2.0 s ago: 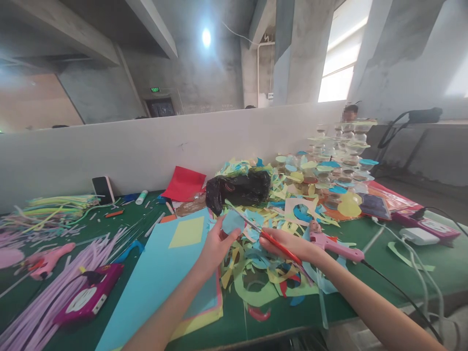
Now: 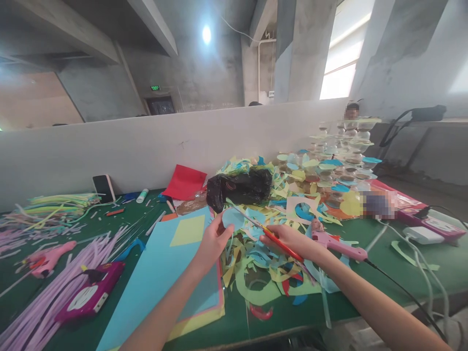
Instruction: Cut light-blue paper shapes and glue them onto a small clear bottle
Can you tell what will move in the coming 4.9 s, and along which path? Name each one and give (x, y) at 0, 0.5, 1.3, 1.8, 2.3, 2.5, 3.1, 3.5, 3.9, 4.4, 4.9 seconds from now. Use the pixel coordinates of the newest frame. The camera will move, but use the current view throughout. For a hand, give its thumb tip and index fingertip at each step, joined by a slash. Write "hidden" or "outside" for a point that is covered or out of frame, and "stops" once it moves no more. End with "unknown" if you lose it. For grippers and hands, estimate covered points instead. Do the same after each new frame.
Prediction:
left hand: (234, 223)/(235, 214) (237, 224)/(239, 217) (239, 225)/(240, 217) (240, 226)/(240, 214) (239, 225)/(238, 212) (234, 223)/(235, 212) (238, 225)/(240, 216) (237, 224)/(239, 217) (239, 225)/(243, 220) (234, 221)/(234, 211) unknown

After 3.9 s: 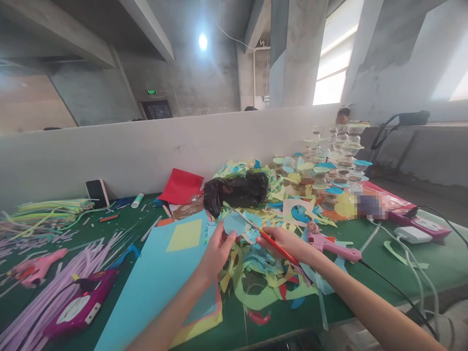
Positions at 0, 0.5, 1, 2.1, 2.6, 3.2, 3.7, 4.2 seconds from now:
small clear bottle with light-blue paper top: (234, 226) (231, 225) hidden (232, 227) (237, 227) (243, 228) (250, 225) (251, 222)
left hand: (237, 229)/(241, 224) (231, 225)/(232, 215) unknown
right hand: (253, 241)/(271, 245) (255, 239)/(270, 241) (254, 242)/(268, 241) (265, 236)/(271, 232) (269, 223)/(259, 224) (253, 241)/(249, 224) (253, 238)/(250, 236) (254, 236)/(251, 228)

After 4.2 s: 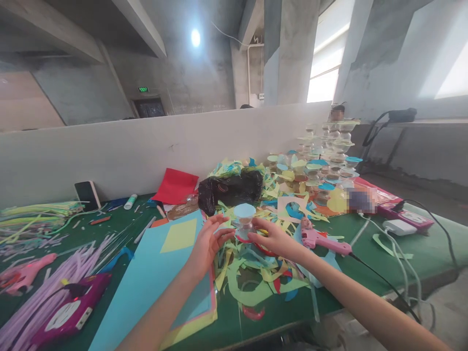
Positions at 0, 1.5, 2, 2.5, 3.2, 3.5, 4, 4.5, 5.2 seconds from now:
small clear bottle with light-blue paper top: (244, 220) (334, 166) (331, 170) stops
small yellow paper square: (179, 235) (179, 235) (179, 235) (179, 235) (181, 236) (172, 223) (179, 218) (186, 213) (186, 213)
large light-blue paper sheet: (160, 281) (160, 281) (160, 281) (160, 281) (160, 281) (160, 281) (160, 281) (160, 281) (172, 272)
left hand: (221, 221)/(223, 218) (232, 233)/(236, 232) (231, 232)/(236, 232) (189, 209)/(192, 206) (182, 232)/(171, 224) (163, 217)/(163, 213) (168, 215)/(169, 211) (194, 240)/(187, 227) (183, 292)/(174, 274)
right hand: (248, 234)/(245, 227) (328, 175)/(334, 177) (322, 179)/(330, 182) (337, 181)/(347, 185) (257, 197)/(264, 209) (259, 201)/(267, 212) (258, 205)/(266, 216) (259, 206)/(266, 216) (255, 210)/(262, 219)

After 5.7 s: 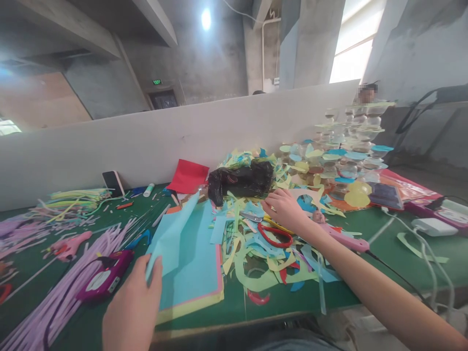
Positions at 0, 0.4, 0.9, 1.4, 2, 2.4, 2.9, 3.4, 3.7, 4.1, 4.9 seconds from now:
large light-blue paper sheet: (173, 239) (185, 247) (195, 255) (232, 241) (253, 198) (225, 238) (219, 211) (221, 208) (223, 209) (226, 210) (223, 197)
left hand: (161, 260)/(154, 263) (172, 264)/(169, 266) (181, 294)/(185, 275) (192, 270)/(199, 263) (194, 195)/(214, 202) (185, 191)/(208, 197) (195, 203)/(194, 198) (198, 207)/(197, 199) (201, 204)/(202, 197) (213, 208)/(208, 196) (199, 197)/(204, 192)
right hand: (262, 202)/(269, 211) (263, 202)/(268, 211) (248, 228)/(239, 212) (249, 230)/(240, 230) (267, 210)/(256, 201) (247, 242)/(237, 244) (258, 225)/(243, 218) (246, 235)/(241, 226) (244, 246)/(236, 227) (243, 251)/(233, 225) (252, 209)/(255, 219)

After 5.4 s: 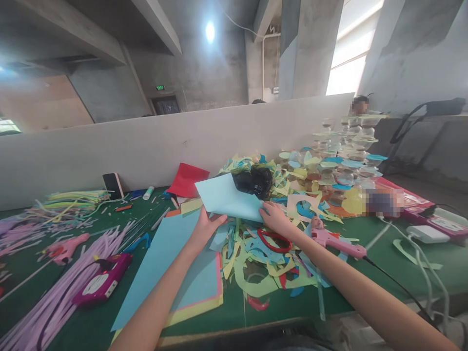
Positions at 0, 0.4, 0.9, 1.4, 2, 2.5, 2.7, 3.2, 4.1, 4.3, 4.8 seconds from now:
large light-blue paper sheet: (228, 199) (226, 200) (223, 204) (224, 196) (230, 204) (231, 204) (231, 206) (232, 206) (233, 213) (231, 205) (231, 208)
right hand: (260, 209)/(260, 213) (261, 207)/(260, 213) (255, 209)/(256, 215) (251, 209)/(259, 217) (248, 212)/(252, 196) (248, 211)/(255, 224) (248, 212)/(257, 223) (248, 212)/(256, 224) (249, 213)/(262, 222) stops

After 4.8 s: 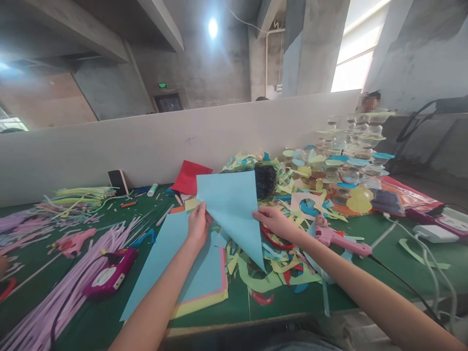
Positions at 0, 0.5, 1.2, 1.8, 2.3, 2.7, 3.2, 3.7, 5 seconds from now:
large light-blue paper sheet: (235, 205) (234, 204) (240, 201) (241, 198) (241, 199) (242, 198) (239, 197) (240, 199) (250, 195)
left hand: (209, 202)/(210, 204) (204, 201)/(205, 202) (210, 203)/(210, 203) (214, 201)/(210, 202) (214, 202)/(211, 203) (216, 202)/(213, 200) (227, 208)/(225, 209) stops
right hand: (251, 212)/(266, 222) (254, 211)/(268, 220) (264, 200)/(266, 212) (266, 199)/(263, 208) (265, 200)/(264, 209) (267, 199)/(268, 209) (265, 200)/(264, 211) (264, 200)/(263, 209) unknown

